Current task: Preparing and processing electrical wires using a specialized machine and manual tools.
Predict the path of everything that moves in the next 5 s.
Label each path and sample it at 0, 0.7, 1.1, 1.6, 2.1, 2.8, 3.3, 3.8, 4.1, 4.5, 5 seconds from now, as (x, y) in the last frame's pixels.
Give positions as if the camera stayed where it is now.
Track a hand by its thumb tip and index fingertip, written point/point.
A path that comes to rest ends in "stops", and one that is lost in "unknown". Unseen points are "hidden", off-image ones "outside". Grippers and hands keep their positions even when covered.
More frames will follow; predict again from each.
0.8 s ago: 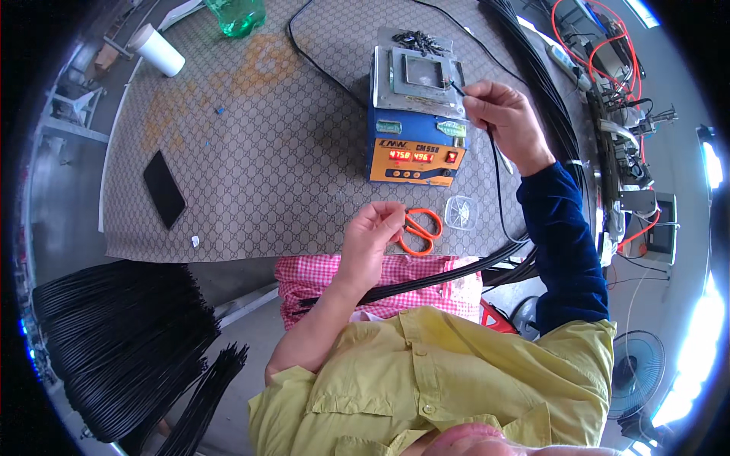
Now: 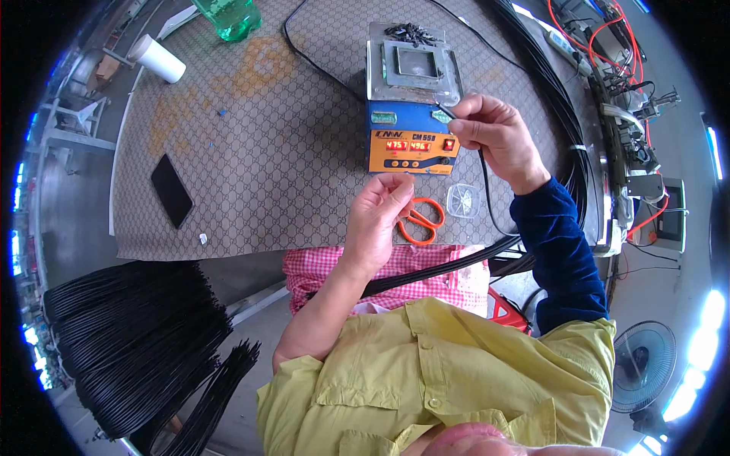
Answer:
single black cable: (481, 157) (488, 240) (490, 277) (473, 238) (462, 218) (449, 211) (452, 191) (449, 70) (440, 65) (437, 68) (492, 108)
left hand: (407, 185)/(411, 181) (420, 196)/(432, 194) (443, 214)/(463, 220) (453, 225)/(466, 231) (433, 210)/(448, 221) (422, 206)/(436, 211) (419, 196)/(433, 193) (398, 214)/(406, 210) (389, 214)/(396, 210) stops
right hand: (457, 124)/(457, 116) (478, 194)/(471, 190) (483, 234)/(473, 233) (485, 242)/(475, 242) (477, 225)/(468, 219) (463, 217)/(458, 212) (468, 196)/(461, 190) (461, 69)/(459, 63) (449, 61)/(446, 58) (450, 59)/(443, 58) (454, 69)/(452, 76)

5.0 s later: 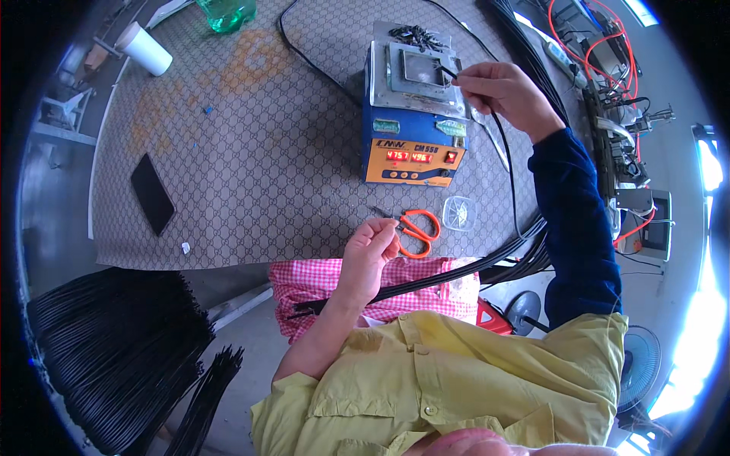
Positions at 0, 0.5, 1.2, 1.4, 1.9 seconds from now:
single black cable: (497, 121) (505, 149) (511, 158) (496, 128) (496, 141)
right hand: (462, 78)/(457, 85) (458, 80)/(459, 74) (455, 80)/(454, 74) (459, 90)/(457, 84) (469, 100)/(464, 96)

